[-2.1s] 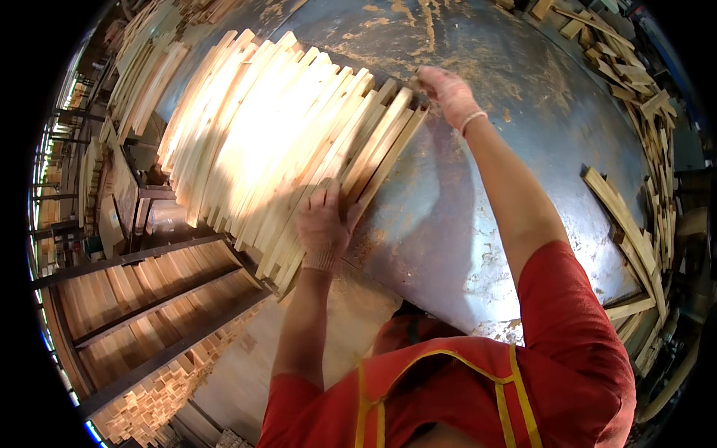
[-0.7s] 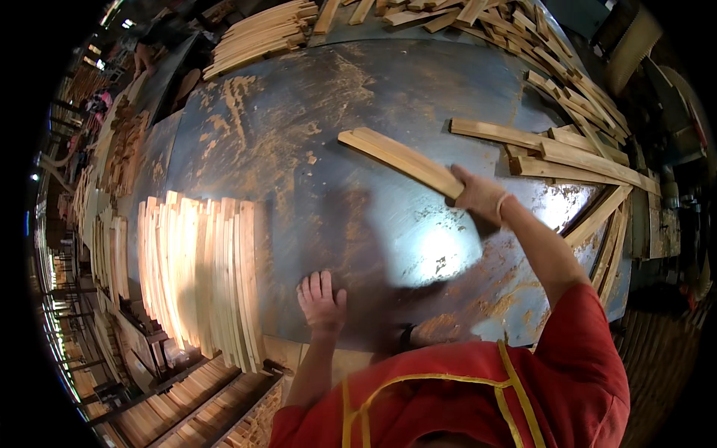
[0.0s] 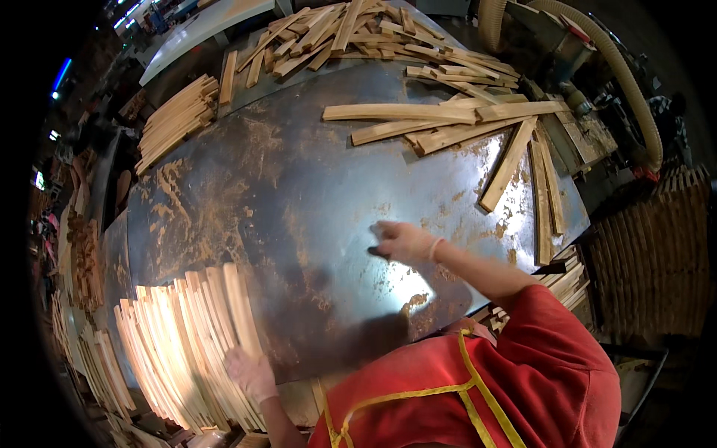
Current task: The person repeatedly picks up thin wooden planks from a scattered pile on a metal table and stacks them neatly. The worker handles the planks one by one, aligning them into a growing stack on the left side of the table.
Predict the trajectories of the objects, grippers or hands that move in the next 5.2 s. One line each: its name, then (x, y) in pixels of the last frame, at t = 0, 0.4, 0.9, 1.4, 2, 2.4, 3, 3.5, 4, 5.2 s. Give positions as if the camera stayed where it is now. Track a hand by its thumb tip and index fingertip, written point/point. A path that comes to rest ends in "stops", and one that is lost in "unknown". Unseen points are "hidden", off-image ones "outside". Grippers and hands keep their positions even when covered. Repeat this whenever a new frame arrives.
wooden plank: (243, 323) (243, 341) hidden hidden hidden hidden hidden hidden hidden hidden
wooden plank: (398, 112) (371, 112) (357, 161) (260, 299) (249, 339) (249, 339) hidden hidden hidden hidden
wooden plank: hidden hidden (445, 206) (445, 206) (420, 274) (408, 221) (325, 284) (249, 333) hidden hidden
wooden plank: hidden hidden (424, 210) (424, 210) (424, 210) (442, 190) (331, 281) (258, 332) hidden hidden
wooden plank: (510, 162) (510, 162) (510, 162) (510, 162) (506, 168) (500, 182) (337, 280) (262, 332) hidden hidden
wooden plank: hidden hidden hidden (470, 182) (470, 182) (470, 182) (470, 182) (474, 177) (410, 242) (260, 325)
wooden plank: (541, 202) (541, 202) (541, 202) (541, 202) (541, 202) (541, 202) (541, 202) (541, 202) (539, 198) (273, 324)
left hand: (256, 358)/(234, 351) (321, 311)/(297, 300) (325, 305)/(303, 295) (273, 304)/(266, 299) (385, 329)/(370, 302) (396, 269)/(385, 233) (343, 317)/(312, 296) (280, 342)/(249, 326) (380, 295)/(364, 260) (320, 332)/(289, 311)
right hand: (373, 251)/(373, 229) (411, 119)/(418, 93) (398, 201)/(400, 179) (360, 296)/(354, 261) (506, 168)/(517, 173) (498, 188)/(493, 188) (350, 359)/(346, 348) (441, 217)/(437, 204) (531, 204)/(540, 201) (491, 187)/(485, 167)

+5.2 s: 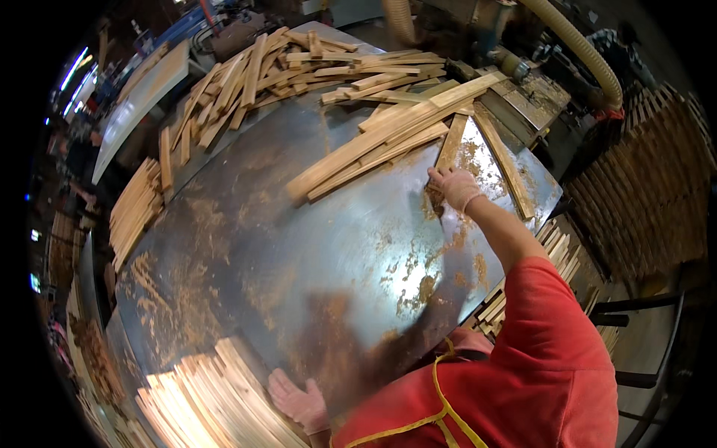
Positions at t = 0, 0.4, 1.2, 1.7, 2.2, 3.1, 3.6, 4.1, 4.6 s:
wooden plank: (448, 151) (422, 203) (331, 314) (272, 393) (278, 400) hidden hidden hidden hidden
wooden plank: hidden hidden hidden (362, 169) (341, 180) (279, 360) (277, 388) (279, 398) hidden
wooden plank: hidden (230, 263) (230, 263) (230, 263) (230, 263) (230, 263) (200, 290) (235, 269) (275, 377)
wooden plank: hidden hidden hidden hidden hidden (236, 260) (236, 260) (234, 280) (267, 377)
left hand: (310, 385)/(275, 373) (369, 316)/(340, 288) (359, 356)/(346, 342) (307, 410)/(277, 409) (330, 370)/(301, 366) (317, 391)/(286, 381) (308, 413)/(283, 409) (306, 414)/(280, 409) (304, 388)/(275, 377)
right hand: (439, 194)/(428, 174) (398, 252)/(382, 240) (359, 373)/(353, 366) (346, 282)/(342, 261) (370, 183)/(346, 148) (299, 348)/(292, 330) (234, 319)/(219, 294) (304, 279)/(288, 251) (345, 420)/(325, 397)

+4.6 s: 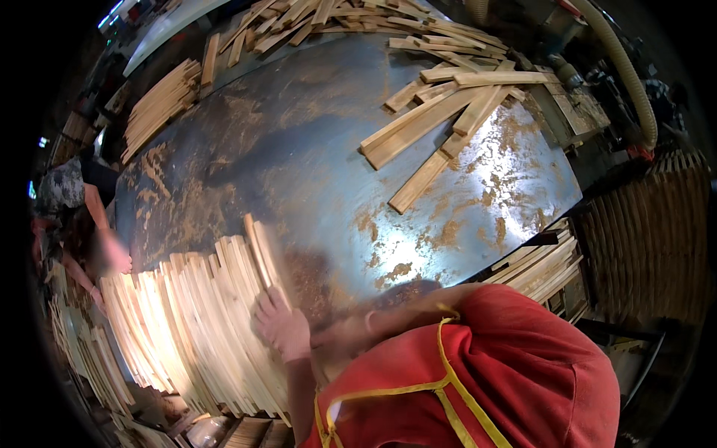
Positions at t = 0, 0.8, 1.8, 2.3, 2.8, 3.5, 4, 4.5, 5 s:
wooden planks: (439, 162) (440, 158) (283, 294) (278, 292) hidden hidden hidden hidden hidden
wooden plank: hidden hidden (397, 107) (380, 126) (374, 216) (302, 290) (291, 283) hidden hidden
wooden plank: hidden hidden hidden hidden (455, 143) (455, 143) (402, 183) (404, 235) (298, 328)
wooden plank: hidden hidden (424, 161) (424, 161) (424, 161) (424, 161) (424, 161) (424, 236) (318, 286)
left hand: (296, 311)/(268, 292) (370, 272)/(342, 241) (323, 329)/(290, 316) (306, 332)/(282, 319) (306, 323)/(279, 308) (313, 328)/(286, 309) (320, 329)/(290, 308) (324, 314)/(298, 300) (264, 396)/(264, 398)
right hand: (332, 354)/(315, 326) (434, 168)/(431, 170) (306, 244)/(305, 235) (398, 140)/(392, 114) (415, 234)/(386, 201) (358, 258)/(347, 234) (438, 182)/(431, 167) (459, 224)/(434, 191) (320, 271)/(325, 267)

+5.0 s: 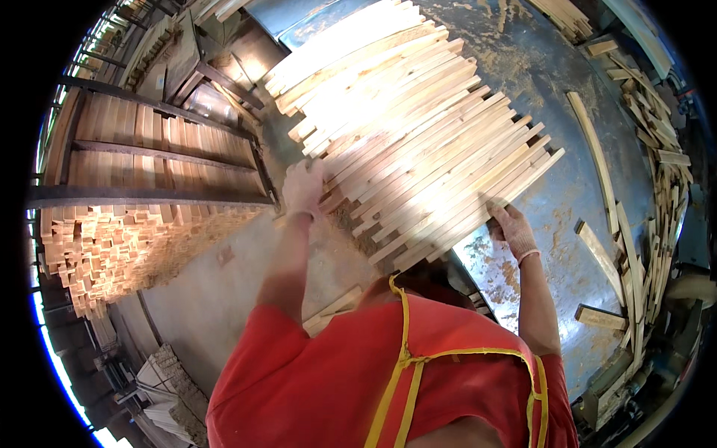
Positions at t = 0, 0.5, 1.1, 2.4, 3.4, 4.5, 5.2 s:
wooden plank: (484, 205) (514, 174) (514, 174) hidden hidden hidden hidden
wooden plank: (493, 208) (501, 202) (510, 182) hidden hidden hidden hidden
wooden plank: hidden hidden hidden (585, 175) (432, 89) (440, 92) hidden
wooden plank: hidden hidden hidden (575, 276) (575, 276) (530, 190) (466, 124)
pair of wooden planks: hidden hidden hidden hidden (644, 268) (612, 232) (476, 137)
left hand: (331, 164)/(318, 162) (314, 118)/(325, 128) (403, 167)/(391, 153) (413, 171)/(426, 138) (376, 123)/(380, 87) (485, 211)/(480, 206) (417, 159)/(417, 126)
right hand: (501, 206)/(498, 208) (491, 214)/(502, 197) (475, 203)/(475, 203) (588, 222)/(606, 198) (529, 228)/(544, 218) (584, 239)/(597, 233) (510, 237)/(520, 222)

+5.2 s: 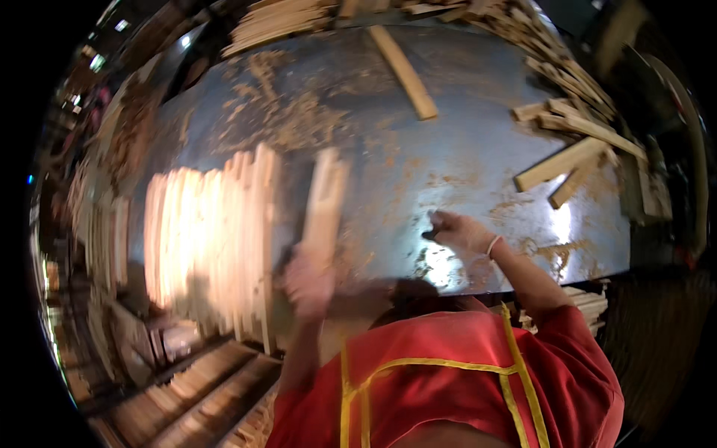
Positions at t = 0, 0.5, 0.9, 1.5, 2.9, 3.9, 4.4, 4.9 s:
wooden plank: (317, 218) (274, 231) hidden hidden hidden hidden hidden hidden
pair of wooden planks: (330, 222) (287, 233) hidden hidden hidden hidden hidden hidden
wooden plank: (560, 164) (505, 177) (425, 227) (338, 230) hidden hidden hidden hidden
wooden plank: hidden (554, 126) (549, 127) (405, 80) hidden hidden hidden hidden
wooden plank: hidden hidden hidden hidden (297, 371) (301, 336) (257, 369) (297, 301)
wooden plank: hidden hidden hidden hidden (339, 313) (339, 313) (309, 365) (319, 269)
left hand: (324, 267)/(299, 248) (402, 248)/(383, 210) (431, 243)/(416, 207) (358, 247)/(329, 237) (422, 389)/(427, 386) (328, 350)/(317, 345) (322, 390)/(310, 377) (319, 329)/(308, 308)
right hand: (437, 239)/(434, 214) (497, 193)/(493, 180) (536, 132)/(535, 116) (407, 98)/(412, 73) (318, 275)/(301, 245) (352, 245)/(360, 210) (343, 260)/(337, 230) (319, 289)/(324, 258)

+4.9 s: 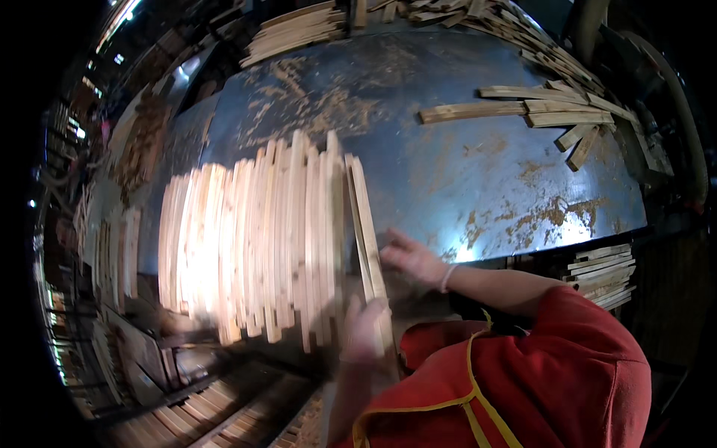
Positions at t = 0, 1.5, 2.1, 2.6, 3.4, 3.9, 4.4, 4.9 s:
wooden plank: (370, 252) (364, 203) hidden hidden hidden hidden hidden hidden
wooden plank: (363, 255) (332, 222) hidden hidden hidden hidden hidden hidden
wooden plank: hidden (569, 120) (498, 193) (452, 181) (387, 222) (372, 228) hidden hidden
pair of wooden planks: hidden (567, 99) (547, 103) (529, 148) (393, 212) (382, 227) stops
wooden plank: hidden (397, 115) (397, 115) (397, 115) (397, 115) (405, 132) (395, 209) (390, 221)
left hand: (377, 306)/(360, 288) (363, 257)/(350, 229) (492, 206)/(487, 179) (461, 223)/(460, 223) (424, 244)/(382, 230) (381, 293)/(349, 287) (358, 337)/(367, 338) (349, 306)/(346, 295)
right hand: (378, 257)/(378, 230) (535, 150)/(533, 146) (557, 118)/(549, 96) (546, 171)/(533, 176) (429, 251)/(422, 248) (449, 153)/(438, 132) (407, 228)/(398, 221) (398, 234)/(394, 214)

